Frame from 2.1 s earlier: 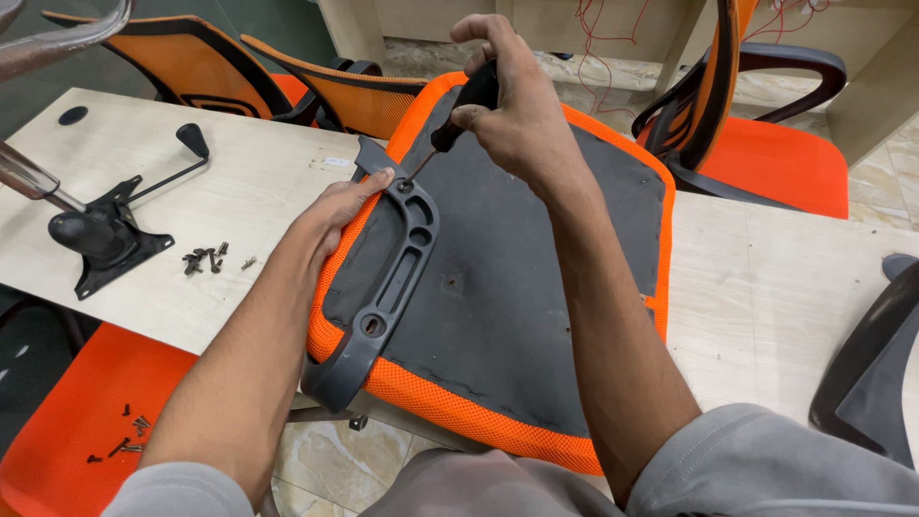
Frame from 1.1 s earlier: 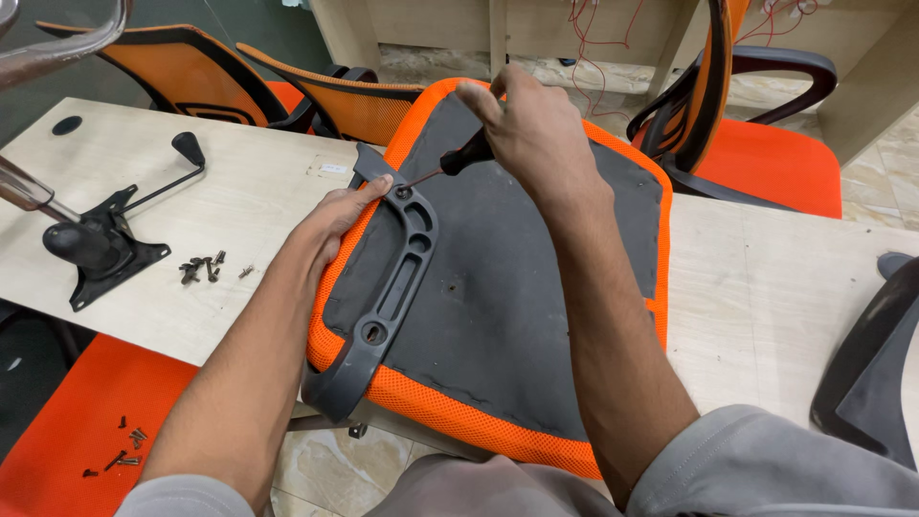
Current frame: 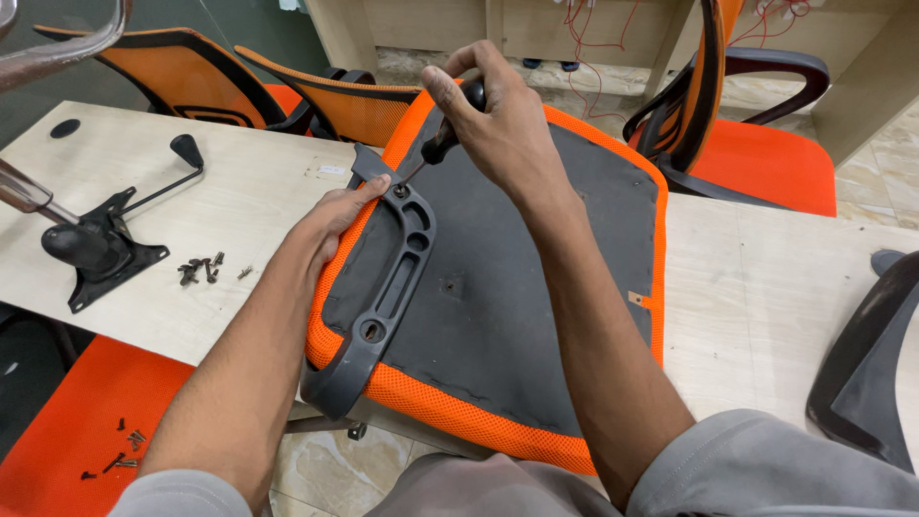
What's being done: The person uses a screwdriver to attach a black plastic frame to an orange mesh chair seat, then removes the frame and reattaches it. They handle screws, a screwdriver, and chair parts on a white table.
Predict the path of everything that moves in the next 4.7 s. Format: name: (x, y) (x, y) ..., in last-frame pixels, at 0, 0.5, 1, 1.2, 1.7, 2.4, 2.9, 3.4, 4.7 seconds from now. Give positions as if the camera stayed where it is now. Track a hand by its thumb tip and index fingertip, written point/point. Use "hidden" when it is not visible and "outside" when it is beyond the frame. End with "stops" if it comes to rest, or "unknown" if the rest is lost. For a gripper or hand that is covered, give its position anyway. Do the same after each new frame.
black-handled screwdriver: (441, 142) (444, 139) (443, 141) (449, 144) (489, 143) (510, 226) (525, 230) (549, 230) (549, 246)
orange chair seat with black underside: (487, 279) (491, 280) (496, 283) (498, 286) (506, 285) (532, 280) (551, 277) stops
small dark screw: (401, 190) (400, 192) (405, 194) (408, 199) (421, 199) (421, 199) (421, 199) hidden (442, 214)
left hand: (386, 180)/(382, 205) (389, 180)/(387, 207) (395, 182)/(394, 209) (397, 187)/(396, 213) (401, 194)/(380, 210) (402, 239)/(388, 211) (412, 217)/(415, 207) (444, 225)/(444, 229) (411, 214)/(437, 224)
right hand: (428, 87)/(456, 80) (446, 91)/(460, 50) (448, 103)/(451, 50) (439, 86)/(465, 55) (541, 91)/(542, 90) (553, 216)/(542, 227) (570, 225)/(552, 233) (587, 227)/(578, 235) (449, 220)/(456, 220)

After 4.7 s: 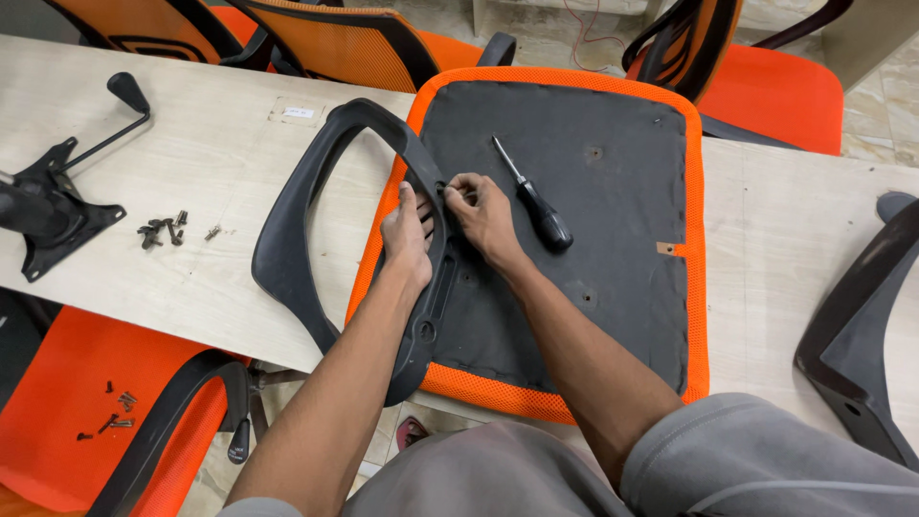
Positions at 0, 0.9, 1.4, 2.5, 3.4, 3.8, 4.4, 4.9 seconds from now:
black plastic armrest frame: (356, 244) (404, 243) (404, 243) (404, 243) (381, 238) (391, 231) (351, 206) (445, 204)
small dark screw: (444, 188) (174, 311) (109, 353) (63, 266) (134, 259) stops
left hand: (403, 184)/(430, 192) (165, 293)/(205, 283) (105, 347)/(112, 341) (50, 262)/(50, 259) (106, 257)/(124, 259) (173, 277)/(206, 294) (112, 301)/(168, 309) (209, 326)/(254, 313)
right hand: (447, 190)/(453, 188) (182, 300)/(177, 294) (100, 352)/(115, 344) (60, 276)/(74, 271) (163, 252)/(158, 227) (291, 314)/(344, 274) (308, 340)/(354, 291) (460, 444)/(506, 401)

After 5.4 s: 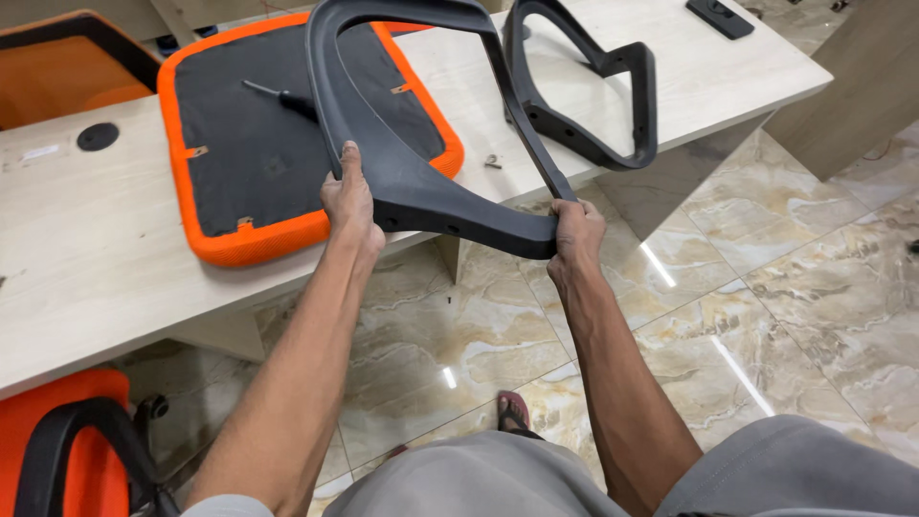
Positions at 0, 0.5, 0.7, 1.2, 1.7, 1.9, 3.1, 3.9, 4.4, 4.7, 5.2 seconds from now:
black plastic armrest frame: (431, 126) (616, 82) (650, 54) (698, 1) (666, 2) outside outside (702, 6) (685, 10) outside outside
black plastic armrest frame: (577, 83) (577, 83) (577, 83) (577, 83) (535, 78) (530, 72) (591, 89) (605, 38) (586, 33) (581, 26) outside
left hand: (349, 143)/(363, 156) (525, 67)/(525, 91) (561, 32)/(557, 62) outside/(605, 10) (634, 116)/(609, 120) (622, 108)/(609, 118) (639, 150)/(620, 167) (640, 93)/(629, 118) (625, 63)/(614, 92) (632, 65)/(601, 86) (695, 2)/outside
right hand: (557, 204)/(558, 201) (682, 187)/(687, 181) (700, 166)/(704, 165) (718, 119)/(717, 119) (698, 85)/(697, 88) (689, 69)/(690, 71) (718, 14)/(717, 26) (713, 74)/(717, 83) (712, 78)/(710, 85) (730, 69)/(722, 82) (772, 27)/(770, 39)

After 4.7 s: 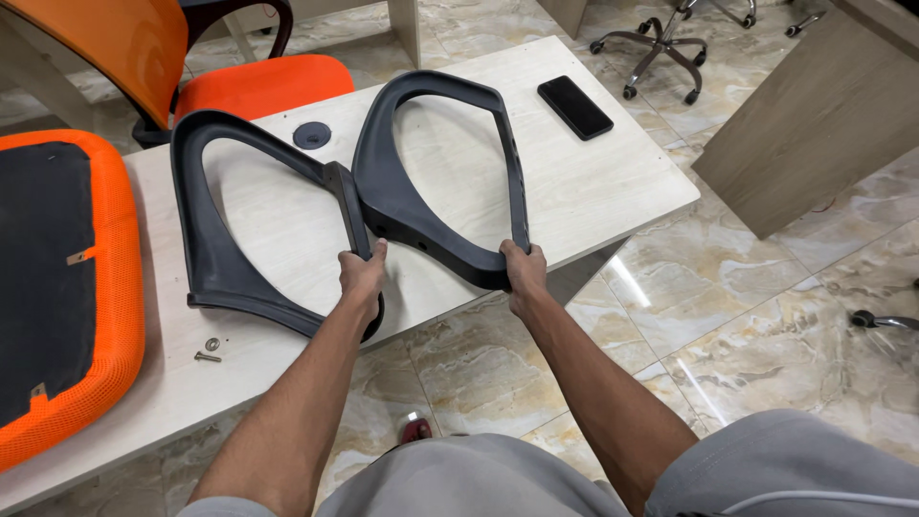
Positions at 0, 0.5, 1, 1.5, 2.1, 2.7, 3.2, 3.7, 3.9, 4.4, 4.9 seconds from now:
black plastic armrest frame: (442, 175) (368, 172) stops
black plastic armrest frame: (270, 227) (334, 168) stops
black smartphone: (574, 108) (574, 108) (574, 108) (556, 121) (508, 118) (219, 218) outside outside outside outside outside
left hand: (385, 241)/(360, 258) (438, 176)/(394, 156) (554, 114)/(550, 108) (548, 112)/(547, 113) (497, 131)/(494, 132) (251, 228)/(273, 230) outside outside outside outside outside
right hand: (504, 243)/(511, 245) (552, 188)/(562, 191) (584, 134)/(610, 120) (561, 144)/(602, 111) (526, 116)/(540, 133) (296, 253)/(290, 208) outside outside outside outside outside

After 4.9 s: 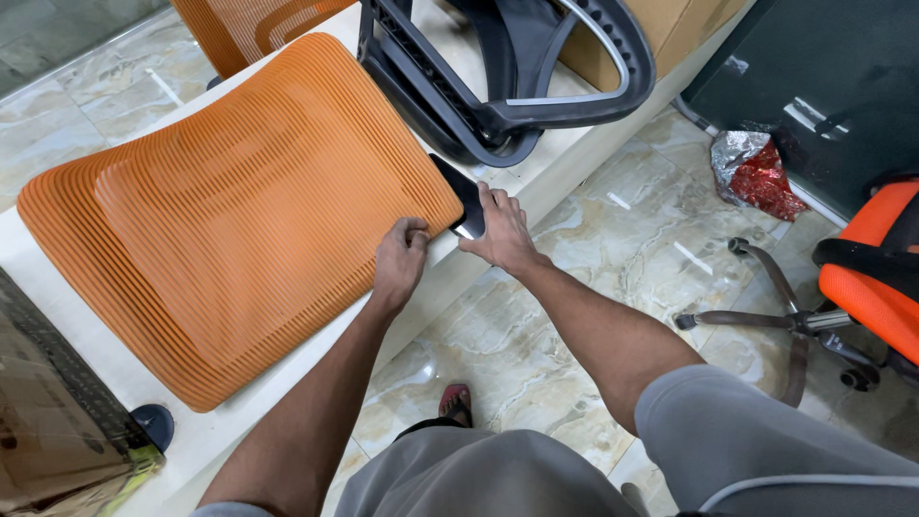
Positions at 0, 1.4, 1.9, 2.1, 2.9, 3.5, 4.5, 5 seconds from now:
left hand: (419, 233)/(422, 227) outside outside outside outside outside outside outside
right hand: (461, 248)/(484, 183) outside outside outside outside outside outside outside

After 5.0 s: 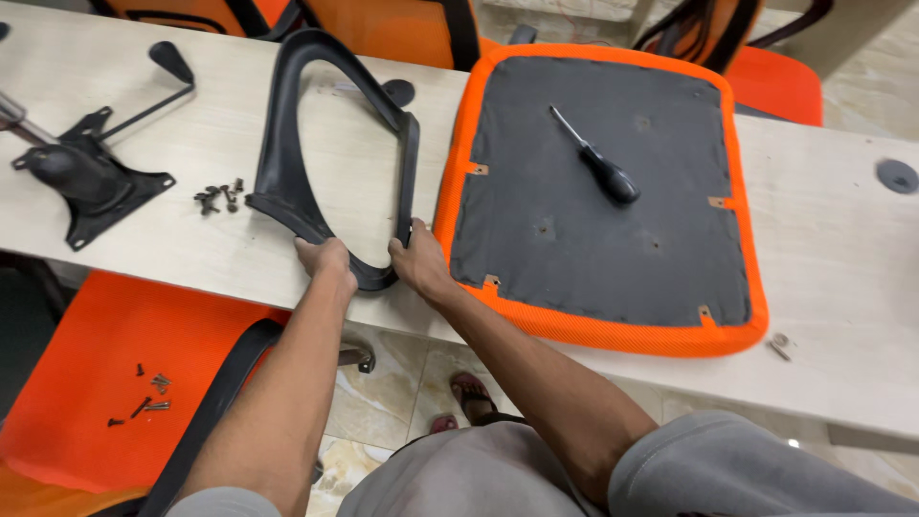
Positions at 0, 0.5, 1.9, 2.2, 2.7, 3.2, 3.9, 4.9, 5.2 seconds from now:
black plastic armrest frame: outside outside outside outside (670, 131) (411, 128) (329, 109) (323, 83) (323, 83)
left hand: (332, 247)/(296, 243) (586, 207)/(590, 183) (888, 258)/(809, 241) (912, 213)/(761, 213) (616, 162)/(563, 179) (352, 124)/(355, 127) (319, 152)/(276, 161) (459, 127)/(463, 109) (566, 208)/(567, 185)
right hand: (395, 241)/(415, 221) (699, 227)/(685, 215) (879, 319)/outside (882, 289)/outside (648, 261)/(686, 230) (395, 233)/(428, 207) (322, 225)/(341, 189) (471, 187)/(481, 155) (680, 244)/(694, 212)

